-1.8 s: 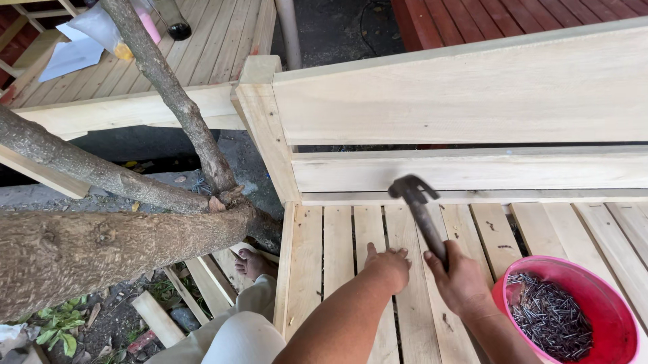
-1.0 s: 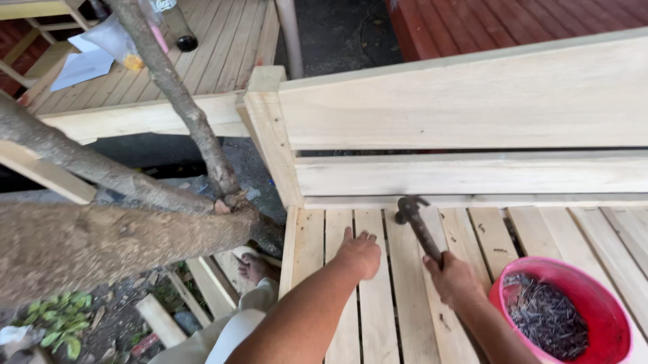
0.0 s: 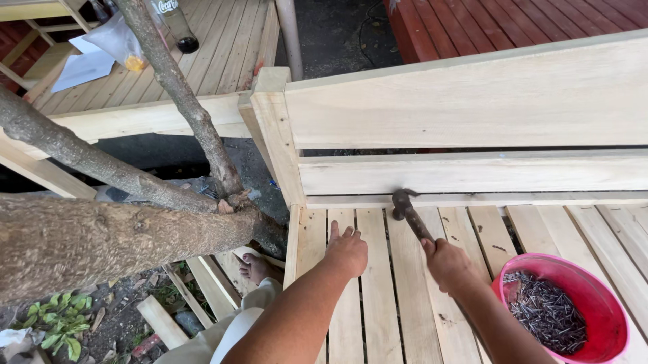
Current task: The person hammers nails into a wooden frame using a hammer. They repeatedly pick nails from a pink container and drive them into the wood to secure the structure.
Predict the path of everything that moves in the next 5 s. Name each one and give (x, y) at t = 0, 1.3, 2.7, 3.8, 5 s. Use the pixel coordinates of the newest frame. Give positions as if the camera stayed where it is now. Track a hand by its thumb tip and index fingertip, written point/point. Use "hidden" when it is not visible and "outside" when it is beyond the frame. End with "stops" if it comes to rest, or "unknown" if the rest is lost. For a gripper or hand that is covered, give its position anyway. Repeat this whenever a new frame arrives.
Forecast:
claw hammer: (426, 239) (438, 227) (451, 236) (443, 229) (431, 245)
left hand: (355, 257)/(357, 249) (353, 254)/(355, 246) (360, 250)/(362, 243) (356, 249)/(359, 241) (361, 243)/(364, 235)
right hand: (424, 239)/(435, 258) (437, 232)/(445, 255) (446, 252)/(457, 255) (434, 243)/(448, 250) (424, 248)/(441, 253)

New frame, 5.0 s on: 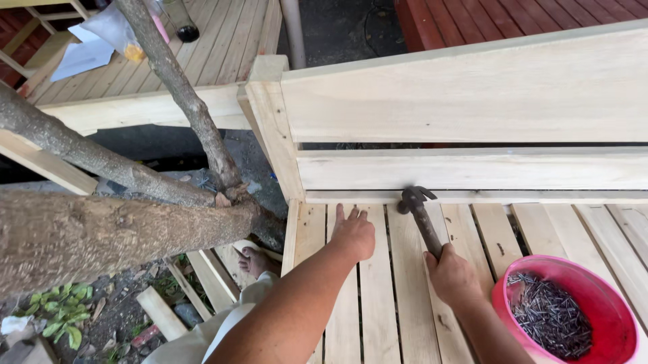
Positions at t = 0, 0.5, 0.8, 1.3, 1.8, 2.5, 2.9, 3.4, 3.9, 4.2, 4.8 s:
claw hammer: (433, 245) (439, 258) (453, 244) (449, 249) (439, 259) (455, 277) stops
left hand: (361, 241)/(364, 233) (356, 239)/(360, 230) (353, 240)/(356, 230) (364, 238)/(367, 231) (373, 235)/(380, 226) (390, 233)/(398, 224) (395, 235)/(408, 229) (401, 229)/(414, 224) (406, 222)/(417, 216) (409, 223)/(419, 218) (417, 218)/(436, 203)
right hand: (425, 247)/(443, 252) (434, 270)/(445, 268) (450, 267)/(462, 265) (443, 258)/(453, 269) (435, 265)/(451, 271) (513, 279)/(516, 280) (516, 273)/(513, 278) (517, 279)/(513, 280) (521, 268)/(531, 275) (529, 273)/(526, 272) (530, 271)/(525, 261)

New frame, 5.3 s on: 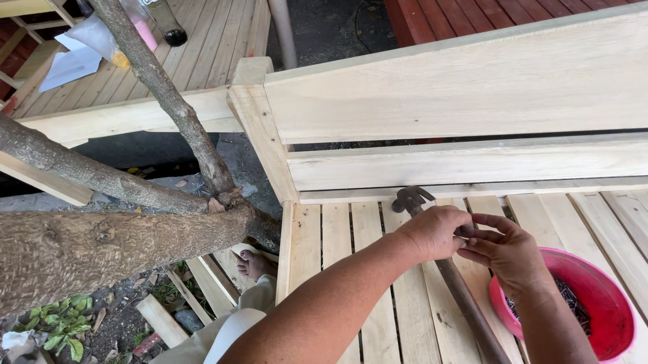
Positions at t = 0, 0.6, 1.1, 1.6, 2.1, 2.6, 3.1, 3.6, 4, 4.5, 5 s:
claw hammer: (451, 275) (451, 275) (434, 254) (460, 261) (471, 261) (473, 260) (473, 266) (472, 259) (464, 253) (467, 252) (460, 243)
small steel nail: (465, 235) (442, 226) (391, 197) (402, 196) (412, 204) (419, 206) (426, 210) (427, 212) (426, 212) (425, 207) hidden
left hand: (463, 243)/(467, 232) (443, 223)/(445, 227) (388, 201)/(394, 195) (406, 202)/(408, 199) (416, 208)/(418, 205) (420, 208)/(421, 206) (428, 212)/(426, 212) (427, 214)/(425, 217) (427, 215)/(424, 216) (409, 247)/(416, 242) (415, 260)/(424, 228)
right hand: (471, 238)/(470, 218) (454, 232)/(448, 222) (423, 265)/(432, 274) (447, 275)/(459, 281) (459, 278)/(473, 280) (460, 281)/(471, 285) (461, 287)/(474, 291) (459, 281)/(473, 287) (452, 270)/(465, 276) (454, 267)/(470, 274) (450, 260)/(463, 268)

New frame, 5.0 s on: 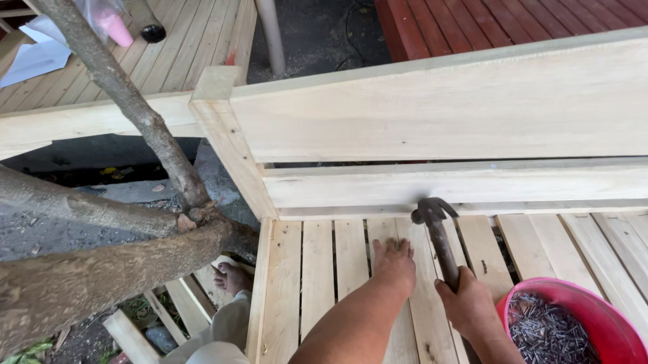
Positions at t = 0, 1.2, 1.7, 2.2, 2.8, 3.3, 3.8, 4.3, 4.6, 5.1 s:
claw hammer: (448, 265) (453, 271) (388, 288) (396, 304) (396, 304) (396, 304) (396, 304) (396, 304) (395, 298) (418, 295)
left hand: (401, 280)/(411, 246) (393, 259)/(398, 247) (370, 227)/(374, 222) (380, 259)/(400, 249) (385, 264)/(406, 259) (385, 265)/(407, 261) (385, 268)/(410, 265) (385, 264)/(405, 256) (361, 247)/(368, 222) (363, 243)/(365, 236)
right hand: (437, 283)/(450, 291) (442, 280)/(459, 286) (390, 307)/(406, 300) (412, 229)/(419, 219) (412, 221)/(414, 220) (414, 220)/(414, 219) (417, 220)/(417, 218) (415, 262)/(423, 265) (392, 324)/(410, 300) (419, 313)/(429, 311)

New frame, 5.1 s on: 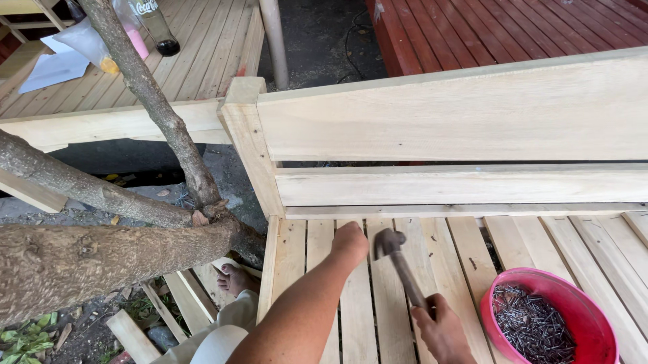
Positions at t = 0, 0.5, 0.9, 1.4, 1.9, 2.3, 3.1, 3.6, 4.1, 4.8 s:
claw hammer: (413, 291) (441, 290) (446, 270) (448, 259) (451, 259) (437, 267) (432, 260) (436, 257) (451, 261) (438, 259)
left hand: (362, 243)/(364, 237) (408, 283)/(421, 263) (413, 288)/(423, 268) (402, 298)/(422, 270) (401, 297)/(421, 268) (393, 281)/(401, 270) (370, 262)/(373, 251) (363, 259)/(368, 247) stops
right hand: (413, 307)/(423, 306) (432, 306)/(441, 302) (440, 283)/(453, 281) (442, 274)/(455, 276) (444, 274)/(456, 278) (429, 275)/(444, 281) (425, 266)/(439, 274) (431, 262)/(445, 272) (445, 262)/(460, 272) (429, 257)/(446, 270)

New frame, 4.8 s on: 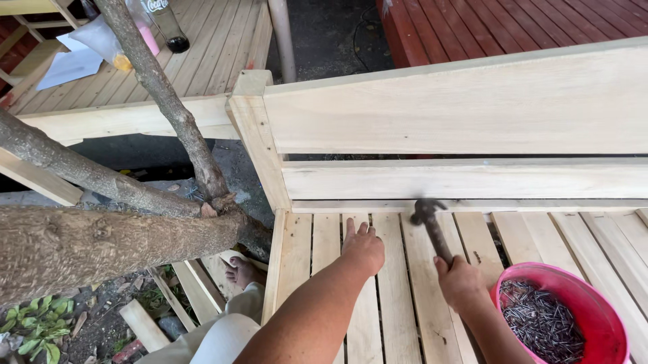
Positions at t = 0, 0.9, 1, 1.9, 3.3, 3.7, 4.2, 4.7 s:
claw hammer: (443, 254) (423, 265) (420, 275) (439, 301) (439, 301) (439, 301) (439, 301) (418, 274)
small steel nail: hidden hidden hidden hidden (522, 289) (457, 244) (436, 229) (398, 215)
left hand: (371, 253)/(372, 245) (364, 245)/(365, 242) (365, 242)/(363, 243) (374, 237)/(375, 241) (431, 252)/(449, 250) (452, 251)/(456, 246) (434, 242)/(433, 232) (396, 222)/(401, 221)
right hand: (435, 252)/(452, 265) (418, 274)/(435, 278) (416, 284)/(434, 283) (513, 290)/(510, 288) (523, 278)/(521, 277) (457, 247)/(455, 250) (434, 246)/(432, 245) (408, 281)/(424, 270)

